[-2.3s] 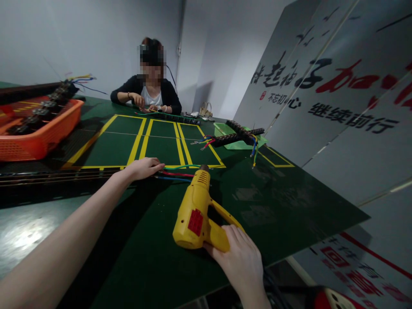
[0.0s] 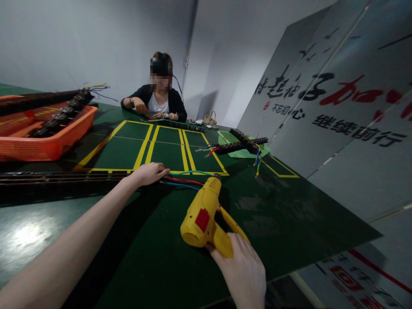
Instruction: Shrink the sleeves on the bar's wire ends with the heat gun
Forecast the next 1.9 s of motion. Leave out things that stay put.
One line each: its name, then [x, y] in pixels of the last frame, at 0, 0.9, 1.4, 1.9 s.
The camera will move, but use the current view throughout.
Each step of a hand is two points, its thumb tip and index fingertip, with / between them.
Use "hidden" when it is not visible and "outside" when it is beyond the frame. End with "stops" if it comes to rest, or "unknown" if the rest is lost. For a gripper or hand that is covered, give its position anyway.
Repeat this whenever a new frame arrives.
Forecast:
yellow heat gun: [203, 213] [192, 227] [160, 258] [157, 252]
long black bar with colored wires: [71, 187] [44, 186] [59, 181] [63, 179]
left hand: [171, 171]/[165, 175] [120, 184]/[122, 167] [86, 184]/[84, 170] [91, 177]/[87, 172]
right hand: [211, 244]/[225, 238] [207, 258]/[219, 245] outside/[194, 262] outside/[189, 260]

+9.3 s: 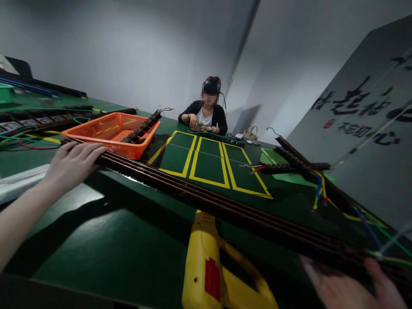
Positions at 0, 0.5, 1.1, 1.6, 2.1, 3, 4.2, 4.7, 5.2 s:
yellow heat gun: [205, 266] [205, 266] [205, 266] [206, 261] [230, 267] [240, 255] [229, 256] [258, 263] [254, 252]
long black bar with colored wires: [193, 197] [140, 183] [147, 174] [156, 183] [156, 181] [167, 186] [164, 187] [169, 187] [165, 185]

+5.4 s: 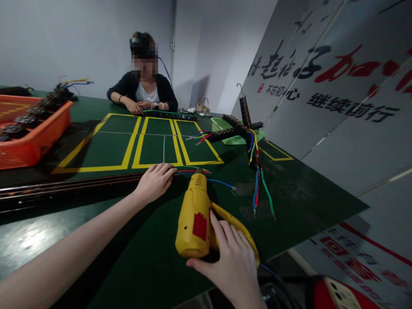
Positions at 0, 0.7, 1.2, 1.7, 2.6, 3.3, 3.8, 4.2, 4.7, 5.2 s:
yellow heat gun: [195, 217] [198, 230] [204, 230] [187, 231] [180, 236] [185, 235] [175, 239] [189, 231] [221, 226] [214, 225]
long black bar with colored wires: [87, 189] [94, 187] [102, 186] [101, 187] [100, 187] [99, 187] [97, 189] [98, 186] [113, 182] [108, 185]
left hand: [173, 177]/[177, 170] [191, 174]/[195, 173] [199, 171]/[200, 172] [201, 171]/[200, 172] [199, 166]/[197, 171] [200, 174]/[198, 172] [195, 155]/[193, 155] [191, 147]/[190, 151] [191, 148]/[191, 151] [191, 142]/[190, 148]
right hand: [187, 261]/[213, 212] [196, 286]/[217, 227] [201, 286]/[223, 229] [182, 286]/[206, 229] [176, 300]/[200, 247] [180, 300]/[200, 244] [170, 298]/[193, 245] [181, 292]/[202, 237] [211, 272]/[232, 234] [203, 268]/[227, 238]

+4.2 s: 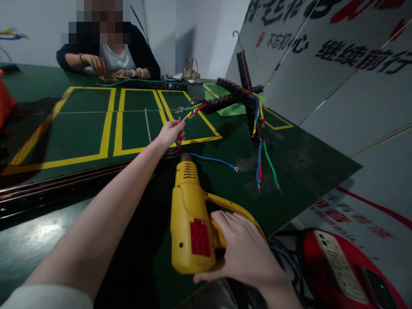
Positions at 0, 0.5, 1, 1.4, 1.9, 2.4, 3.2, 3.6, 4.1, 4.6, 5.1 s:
yellow heat gun: [192, 219] [225, 207] [218, 207] [188, 211] [178, 220] [183, 213] [224, 211] [234, 207] [201, 209] [196, 213] [227, 202]
long black bar with colored wires: [71, 185] [91, 177] [85, 181] [81, 182] [81, 183] [78, 183] [79, 182] [76, 184] [71, 187] stops
right hand: [191, 285]/[207, 222] [219, 254]/[237, 212] [211, 253]/[232, 218] [179, 271]/[204, 223] [174, 281]/[194, 223] [213, 243]/[222, 222] [249, 237]/[256, 224] [259, 237]/[265, 225] [224, 234]/[234, 221] [221, 234]/[230, 218] [251, 226]/[258, 217]

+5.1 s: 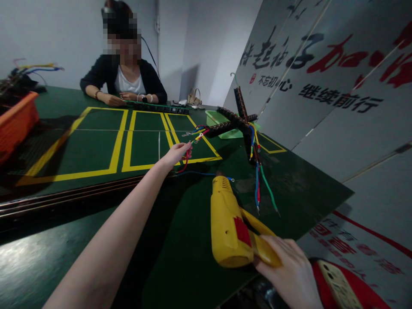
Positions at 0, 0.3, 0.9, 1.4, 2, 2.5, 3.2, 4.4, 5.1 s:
yellow heat gun: [229, 223] [233, 222] [199, 224] [199, 227] [226, 212] [195, 227] [187, 235] [216, 214] [177, 238]
long black bar with colored wires: [80, 201] [81, 200] [76, 201] [76, 202] [76, 201] [78, 201] [79, 201] [76, 201] [58, 207]
left hand: [191, 143]/[192, 149] [191, 143]/[193, 149] [192, 143]/[192, 150] [191, 145]/[192, 151] [193, 145]/[193, 150] [193, 146]/[191, 151] [187, 160]/[194, 161] [195, 161]/[193, 169] [195, 154]/[194, 166]
right hand: [252, 250]/[259, 240] [255, 251]/[262, 242] [222, 254]/[231, 238] [224, 252]/[230, 235] [247, 242]/[254, 228] [220, 256]/[229, 230] [212, 271]/[225, 243] [236, 248]/[247, 231] [203, 276]/[217, 245]

